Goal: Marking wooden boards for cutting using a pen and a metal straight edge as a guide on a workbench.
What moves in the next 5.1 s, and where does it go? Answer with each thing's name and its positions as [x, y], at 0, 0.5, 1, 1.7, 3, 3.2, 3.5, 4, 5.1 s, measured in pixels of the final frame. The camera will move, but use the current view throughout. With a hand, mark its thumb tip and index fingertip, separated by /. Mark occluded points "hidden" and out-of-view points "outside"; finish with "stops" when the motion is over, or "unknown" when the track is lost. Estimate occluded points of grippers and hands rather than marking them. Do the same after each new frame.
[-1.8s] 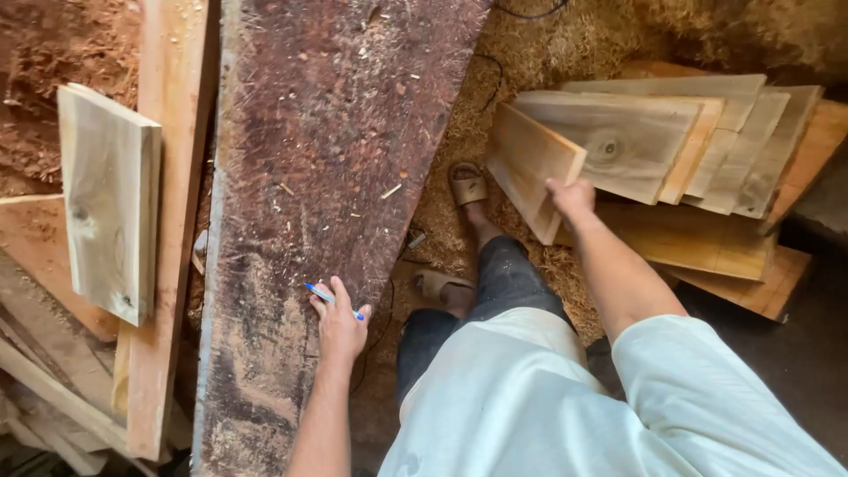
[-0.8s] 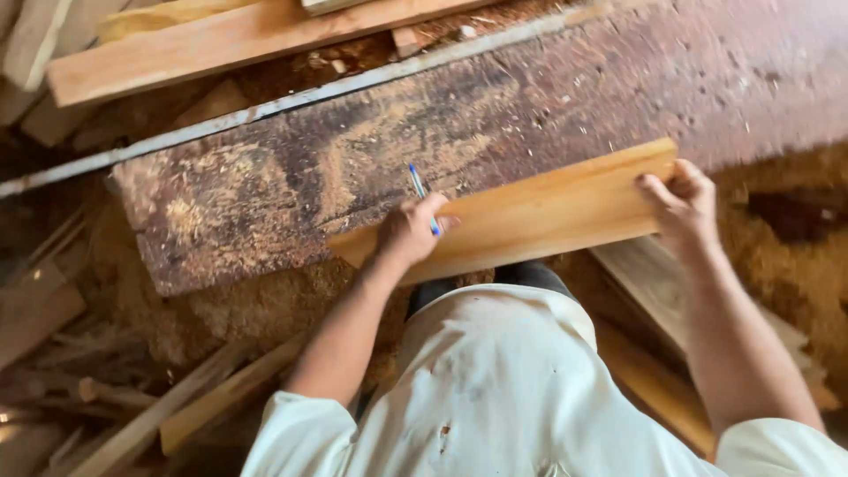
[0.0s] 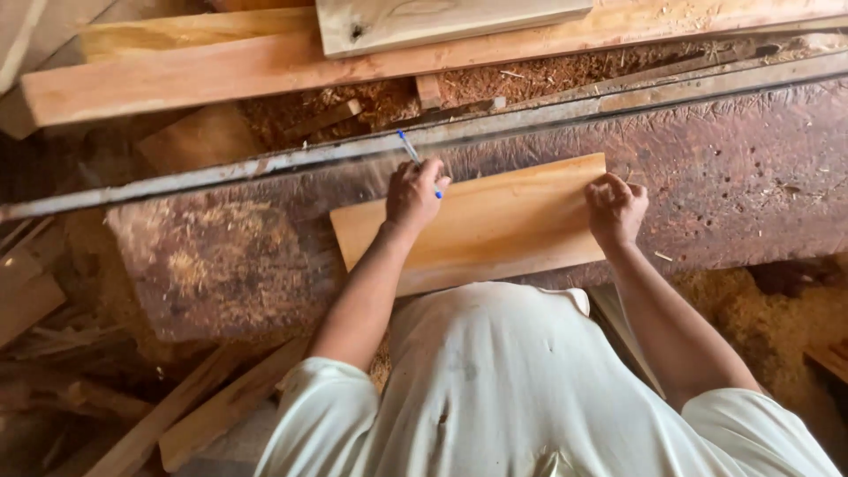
blue ballpoint pen: [419, 163] [370, 125] [359, 157] [365, 208] [289, 230] [283, 240] [276, 249] [276, 247] [286, 241]
long metal straight edge: [464, 129] [486, 126] [503, 151] [492, 192] [426, 196] [435, 187] [438, 188] [438, 186] [415, 202]
orange-yellow wooden board: [477, 225] [454, 229] stops
left hand: [447, 181]/[439, 166] [388, 150]/[381, 142] [389, 196]/[381, 161] [376, 213]/[388, 206] [317, 249]/[309, 224] [310, 254]/[307, 229] [312, 253]/[303, 239] [307, 261]/[302, 237] [309, 253]/[304, 230]
right hand: [588, 192]/[599, 188] [618, 125]/[624, 101] [641, 131]/[644, 101] [606, 197]/[607, 159] [544, 177]/[558, 141] [560, 149]/[562, 125] [556, 144]/[573, 121] [550, 149]/[558, 123] unknown

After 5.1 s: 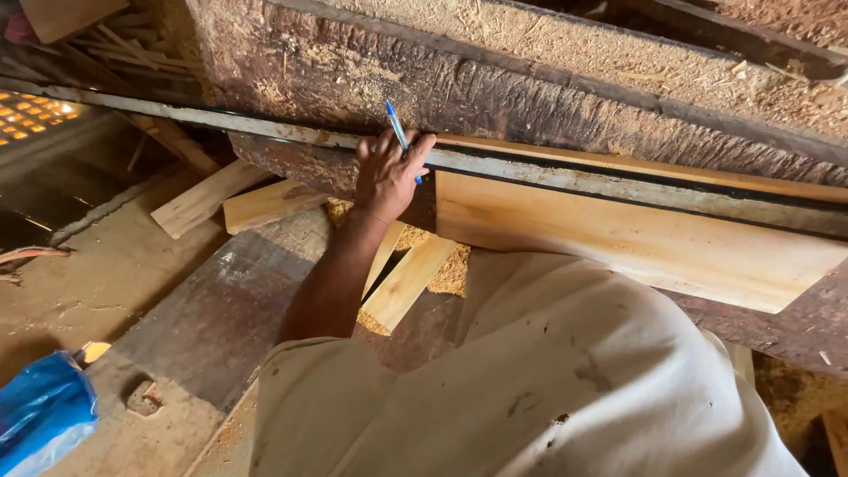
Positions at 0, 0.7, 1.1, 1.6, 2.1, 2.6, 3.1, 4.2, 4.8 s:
long metal straight edge: [596, 186] [599, 183] [603, 185] [637, 195] [640, 194] [634, 194] [630, 192] [594, 191] [604, 187]
left hand: [424, 165]/[430, 136] [422, 160]/[429, 138] [418, 158]/[430, 138] [405, 162]/[427, 142] stops

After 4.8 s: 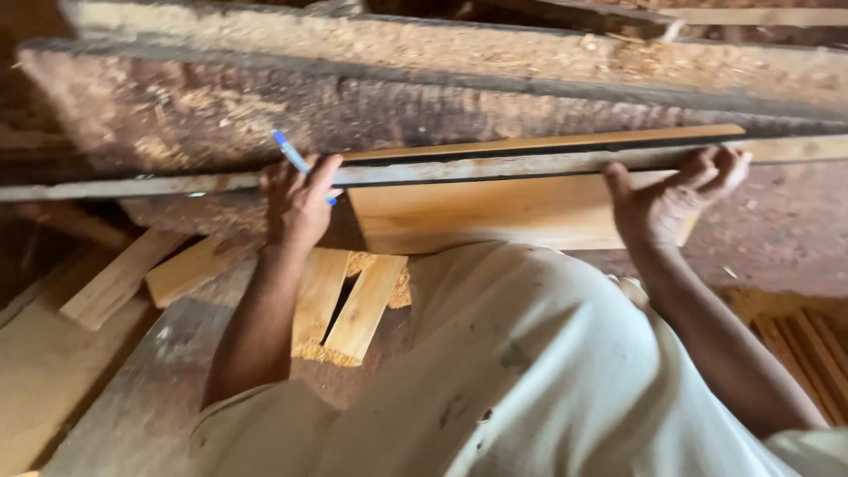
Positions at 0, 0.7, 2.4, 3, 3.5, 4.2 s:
blue ballpoint pen: [303, 167] [711, 140] [734, 144] [269, 168] [295, 82] [334, 108]
long metal straight edge: [510, 166] [496, 174] [504, 169] [512, 161] [519, 89] [692, 54]
left hand: [316, 185]/[337, 160] [737, 150]/[744, 137] [755, 153]/[756, 135] [292, 181]/[287, 160] [337, 110]/[319, 102] [349, 93]/[335, 74]
right hand: [614, 165]/[725, 147] [613, 166]/[714, 154] [713, 170]/[723, 150] [606, 163]/[712, 157] [698, 81]/[746, 72] [760, 140]/[834, 116]

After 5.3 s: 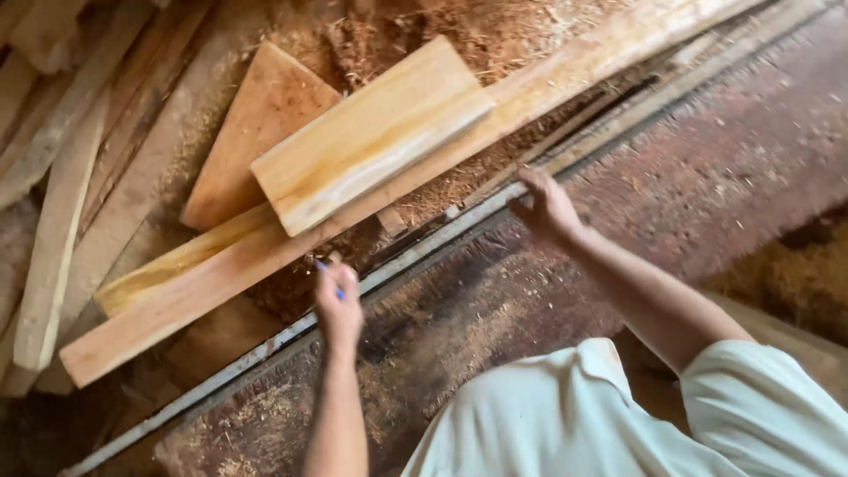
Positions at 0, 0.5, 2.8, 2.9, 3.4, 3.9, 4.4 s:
blue ballpoint pen: [331, 280] [471, 338] [486, 424] [430, 412] [371, 345] [318, 283] [294, 303]
long metal straight edge: [470, 217] [470, 217] [470, 217] [470, 217] [470, 217] [422, 254] [413, 271]
pale wooden board with a knot: [732, 345] [732, 345] [683, 416] [582, 378] [459, 346] [463, 323] [447, 333]
left hand: [345, 273]/[348, 273] [487, 359]/[490, 337] [529, 456]/[523, 430] [469, 434]/[468, 421] [399, 356]/[394, 348] [346, 306]/[335, 299] [322, 321]/[314, 317]
right hand: [512, 203]/[514, 174] [652, 437]/[654, 423] unknown

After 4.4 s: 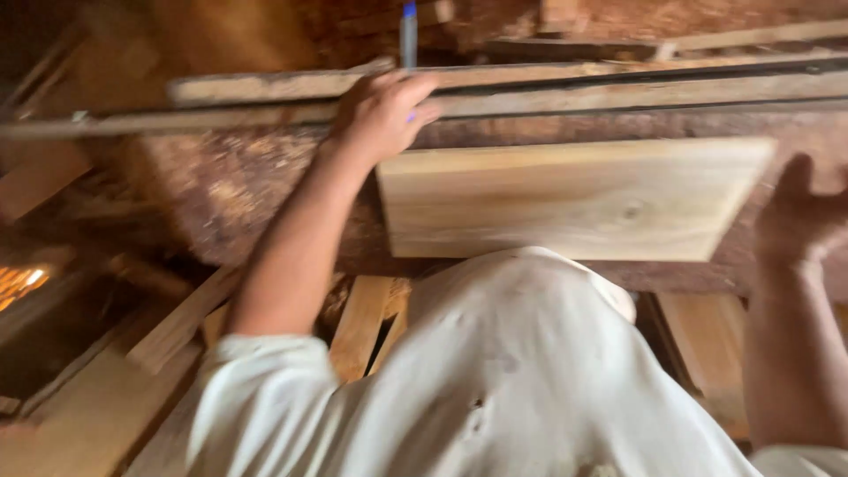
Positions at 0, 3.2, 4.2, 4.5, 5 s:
blue ballpoint pen: [409, 56] [335, 161] [320, 165] stops
long metal straight edge: [543, 99] [544, 200] [508, 206] stops
left hand: [434, 108]/[427, 94] [353, 201]/[356, 166] [347, 204]/[349, 172] stops
right hand: [803, 156]/[828, 180] [708, 173]/[738, 143] [718, 168]/[768, 118] [717, 171]/[781, 118] [715, 173]/[741, 135]

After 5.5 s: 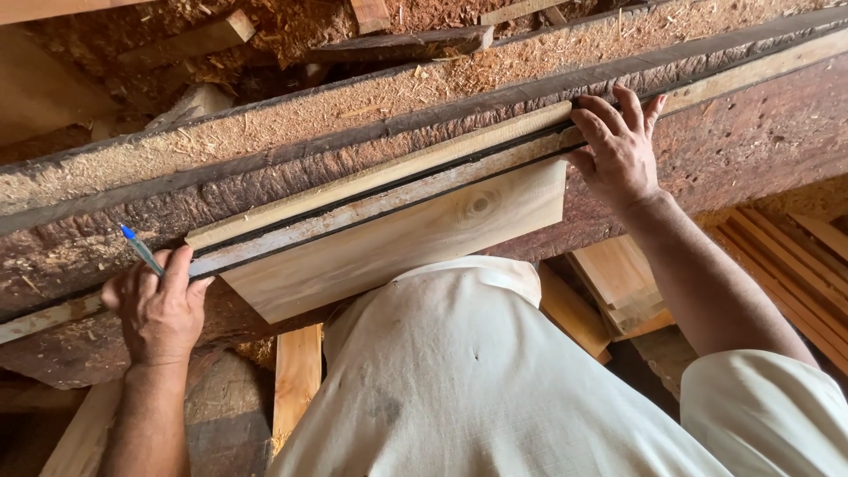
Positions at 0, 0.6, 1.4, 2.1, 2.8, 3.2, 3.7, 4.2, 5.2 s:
blue ballpoint pen: [146, 254] [149, 253] [169, 239] [169, 240] [507, 136] [574, 135] [190, 267] [151, 259] [125, 189]
long metal straight edge: [401, 196] [399, 197] [370, 203] [370, 209] [349, 215] [397, 194] [391, 196] [377, 209] [408, 98]
left hand: [206, 283]/[189, 252] [208, 282]/[189, 250] [211, 279]/[188, 241] [212, 279]/[190, 244] [553, 140]/[550, 125] [567, 136]/[566, 130] [197, 268]/[210, 253] [201, 280]/[176, 261] [161, 179]/[149, 167]
right hand: [564, 148]/[574, 113] [557, 155]/[574, 111] [497, 159]/[566, 141] [461, 174]/[560, 154] [461, 180]/[567, 136] [503, 168]/[553, 142] [460, 169]/[566, 138] [464, 172]/[573, 137] [581, 68]/[627, 41]

